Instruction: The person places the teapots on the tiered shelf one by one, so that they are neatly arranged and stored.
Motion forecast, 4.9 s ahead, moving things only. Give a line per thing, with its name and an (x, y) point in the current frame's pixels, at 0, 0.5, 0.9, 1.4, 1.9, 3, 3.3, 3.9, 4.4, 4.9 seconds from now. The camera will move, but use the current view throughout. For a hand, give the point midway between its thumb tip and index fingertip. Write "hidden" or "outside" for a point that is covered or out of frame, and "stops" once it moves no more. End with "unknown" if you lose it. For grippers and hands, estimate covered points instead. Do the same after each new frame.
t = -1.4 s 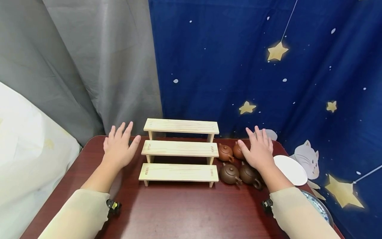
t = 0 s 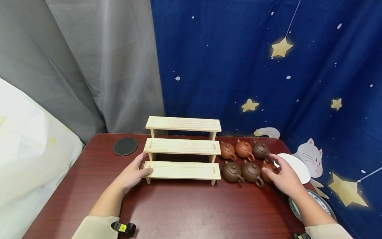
red-brown clay teapot: (269, 173) (269, 171) (270, 170) (266, 157) (236, 137) (176, 116) stops
right hand: (263, 162) (263, 170) (265, 169) (260, 153) (229, 134) (170, 114) (168, 114) (186, 126) (214, 142) (237, 153)

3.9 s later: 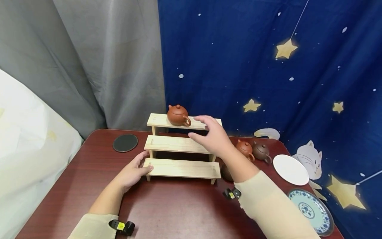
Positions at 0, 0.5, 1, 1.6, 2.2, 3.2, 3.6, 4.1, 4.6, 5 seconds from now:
dark brown clay teapot: (251, 173) (251, 173) (251, 173) (251, 173) (251, 172) (240, 143) (218, 127) (205, 117) stops
right hand: (188, 125) (216, 142) (239, 153) (249, 165) (246, 170) (236, 142) (215, 125) (202, 114) (205, 115) (216, 130)

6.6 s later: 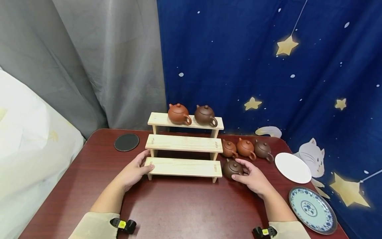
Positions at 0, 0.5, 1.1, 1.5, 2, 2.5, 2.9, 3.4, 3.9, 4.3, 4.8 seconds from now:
dark brown clay teapot: (233, 170) (233, 170) (235, 160) (210, 160) (186, 150) (176, 140) stops
right hand: (231, 168) (231, 168) (234, 159) (210, 159) (183, 148) (173, 138) (170, 137) (174, 138) (204, 146) (235, 147) (260, 143)

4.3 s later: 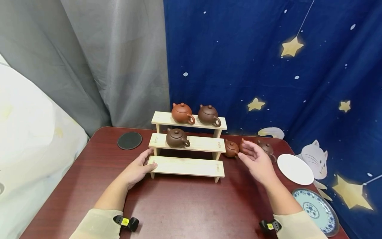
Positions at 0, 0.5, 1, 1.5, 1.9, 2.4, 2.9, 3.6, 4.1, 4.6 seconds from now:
dark brown clay teapot: (266, 149) (266, 149) (266, 149) (265, 150) (265, 149) (271, 145) (260, 142) (225, 144) (210, 140) (205, 139)
right hand: (238, 148) (263, 144) (264, 144) (262, 146) (261, 147) (268, 142) (256, 138) (220, 140) (205, 138) (200, 136)

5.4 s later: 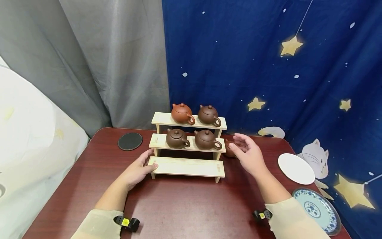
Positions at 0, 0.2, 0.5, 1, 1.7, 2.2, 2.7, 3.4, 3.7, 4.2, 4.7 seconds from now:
red-brown clay teapot: (248, 148) (248, 148) (248, 148) (248, 148) (248, 147) (249, 147) (250, 149) (221, 161) (200, 169) (181, 167) (175, 163)
right hand: (229, 140) (238, 141) (246, 141) (247, 143) (244, 144) (246, 143) (247, 145) (217, 159) (196, 166) (175, 165) (169, 161)

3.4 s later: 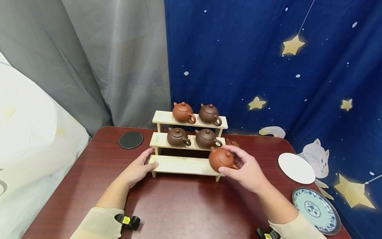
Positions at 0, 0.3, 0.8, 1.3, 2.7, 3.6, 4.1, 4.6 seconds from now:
red-brown clay teapot: (221, 160) (201, 167) (182, 166) (176, 162) stops
right hand: (218, 158) (197, 165) (176, 163) (170, 159) (226, 149) (238, 143) (228, 145) (228, 146)

